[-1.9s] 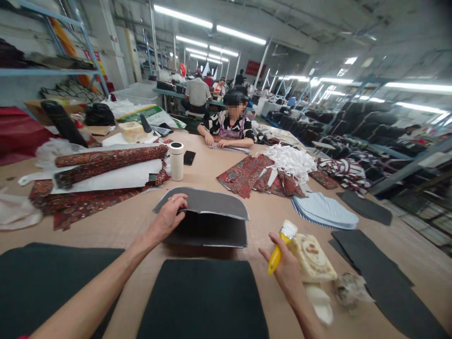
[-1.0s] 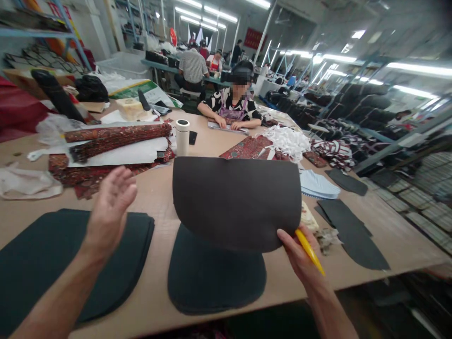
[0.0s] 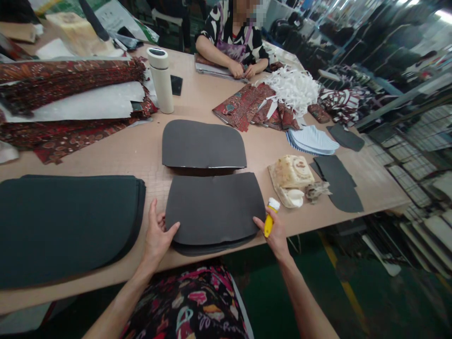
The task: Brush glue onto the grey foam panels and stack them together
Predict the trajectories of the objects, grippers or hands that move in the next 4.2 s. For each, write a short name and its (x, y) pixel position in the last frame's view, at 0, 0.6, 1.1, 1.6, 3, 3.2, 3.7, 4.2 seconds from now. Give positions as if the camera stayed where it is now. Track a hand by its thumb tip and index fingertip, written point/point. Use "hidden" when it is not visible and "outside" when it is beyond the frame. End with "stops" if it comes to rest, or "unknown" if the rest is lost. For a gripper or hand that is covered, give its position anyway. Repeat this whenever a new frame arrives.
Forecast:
left hand: (180, 220)/(154, 201) (184, 224)/(159, 204) (184, 223)/(160, 201) (185, 221)/(159, 200) (179, 230)/(162, 204) (178, 233)/(163, 205) (177, 234)/(165, 205) (172, 234)/(180, 206)

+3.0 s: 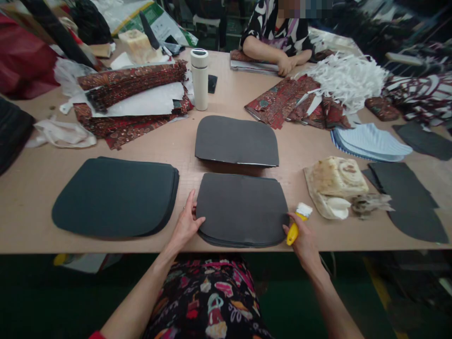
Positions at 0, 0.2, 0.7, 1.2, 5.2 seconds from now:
yellow-handled glue brush: (297, 225) (296, 225) (297, 224) (298, 224) (281, 196)
left hand: (205, 217)/(193, 190) (204, 219)/(193, 192) (204, 219)/(195, 191) (199, 219)/(208, 194) unknown
right hand: (285, 225)/(286, 215) (285, 225)/(286, 215) (285, 225)/(287, 215) (285, 224)/(286, 214) (275, 195)/(272, 192)

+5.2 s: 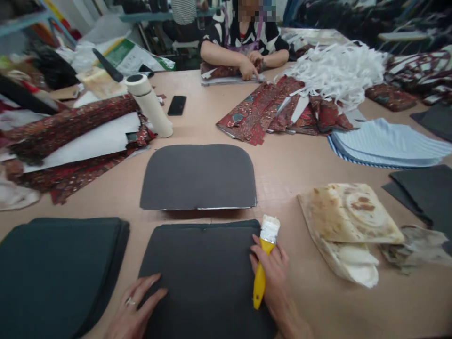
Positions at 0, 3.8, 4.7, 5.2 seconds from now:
yellow-handled glue brush: (264, 258) hidden (246, 268) (245, 262)
grey foam panel: (201, 284) (175, 295) (194, 301) (202, 299)

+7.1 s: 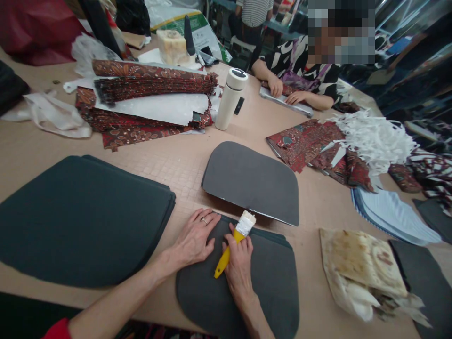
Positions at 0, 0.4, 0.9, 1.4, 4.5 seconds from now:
yellow-handled glue brush: (235, 243) (235, 244) (284, 269) (284, 271) (302, 278)
grey foam panel: (237, 282) (237, 285) (238, 285) (243, 283) (248, 278)
left hand: (212, 239)/(223, 218) (212, 238)/(225, 218) (210, 236)/(222, 222) (256, 250)/(252, 226) (221, 259)/(234, 244)
right hand: (227, 244)/(223, 237) (228, 245)/(223, 239) (267, 264)/(268, 259) (269, 267)/(270, 260) (300, 267)/(296, 259)

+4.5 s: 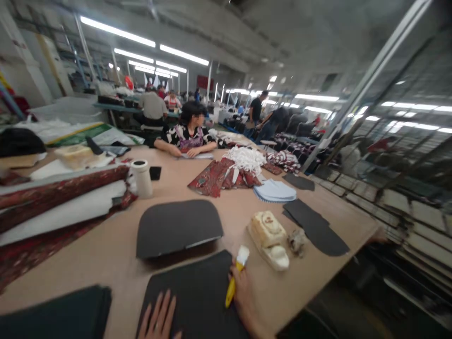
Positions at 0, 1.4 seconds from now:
left hand: (179, 319)/(182, 291) outside/(213, 319)
right hand: (230, 268)/(230, 264) (227, 292)/(226, 286)

